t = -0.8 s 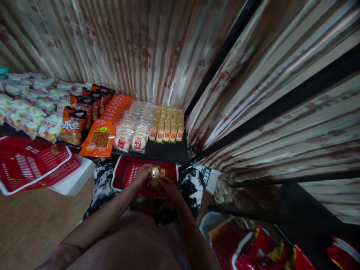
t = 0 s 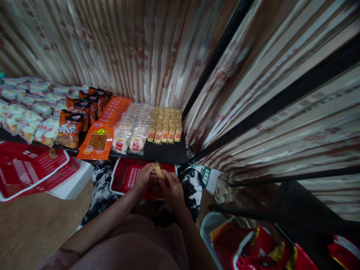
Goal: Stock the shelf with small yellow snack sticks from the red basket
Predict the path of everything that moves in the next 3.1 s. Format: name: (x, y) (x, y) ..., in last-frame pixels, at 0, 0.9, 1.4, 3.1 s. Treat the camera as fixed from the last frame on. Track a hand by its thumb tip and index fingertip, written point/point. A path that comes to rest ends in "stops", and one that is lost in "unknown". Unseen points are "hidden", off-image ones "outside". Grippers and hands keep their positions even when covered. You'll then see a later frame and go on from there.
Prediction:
small yellow snack packet: (159, 171) (161, 167) (167, 160) (152, 142)
left hand: (156, 165)/(158, 166) (159, 165)/(157, 162) (168, 168)/(165, 160) (151, 151)/(152, 146)
right hand: (162, 179)/(161, 170) (168, 174)/(167, 168) (171, 167)/(170, 160) (153, 147)/(152, 141)

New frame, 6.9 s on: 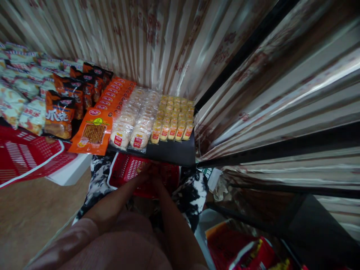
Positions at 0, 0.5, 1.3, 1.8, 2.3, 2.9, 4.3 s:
small yellow snack packet: hidden hidden (148, 175) (148, 174) (150, 174) (156, 176) (165, 158)
left hand: (155, 177)/(154, 176) (154, 177)/(153, 179) (151, 173)/(150, 177) (149, 169)/(147, 175) (147, 169)/(149, 172) (152, 179)/(154, 178) (154, 164)/(156, 158)

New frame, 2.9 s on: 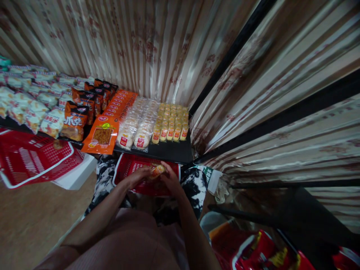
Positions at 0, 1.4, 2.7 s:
small yellow snack packet: (157, 171) (166, 154) (163, 140)
left hand: (154, 173)/(156, 174) (156, 160)/(158, 155) (157, 161)/(163, 150)
right hand: (161, 177)/(160, 162) (165, 159)/(167, 154) (164, 143)/(165, 139)

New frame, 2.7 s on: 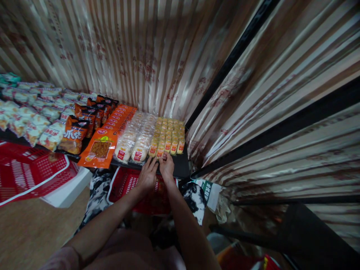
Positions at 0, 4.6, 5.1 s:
small yellow snack packet: hidden (149, 189) (157, 183)
left hand: (154, 175)/(160, 164) (146, 187)/(147, 185) (151, 182)/(155, 175)
right hand: (161, 157)/(162, 152) (152, 185)/(150, 189) (155, 189)/(154, 186)

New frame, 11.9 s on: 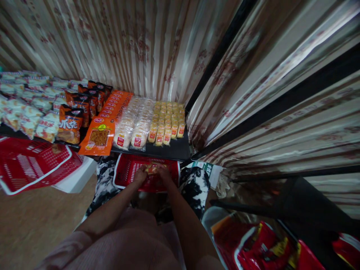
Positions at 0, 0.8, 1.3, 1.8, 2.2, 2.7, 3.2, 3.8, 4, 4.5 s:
small yellow snack packet: (151, 170) (155, 169) (163, 168) (167, 166) (171, 158) (178, 146) (178, 140) (176, 137) stops
left hand: (146, 173)/(146, 167) (154, 173)/(153, 172) (159, 172)/(157, 171) (160, 170)/(161, 169) (164, 166)/(166, 163) (167, 160)/(172, 151) (168, 150)/(171, 139) stops
right hand: (157, 169)/(155, 167) (160, 166)/(162, 163) (163, 169)/(164, 167) (163, 170)/(172, 163) (168, 163)/(178, 156) (175, 151)/(181, 146) (175, 142)/(180, 138) (175, 141)/(181, 135) (175, 142)/(179, 135) (174, 142)/(177, 135)

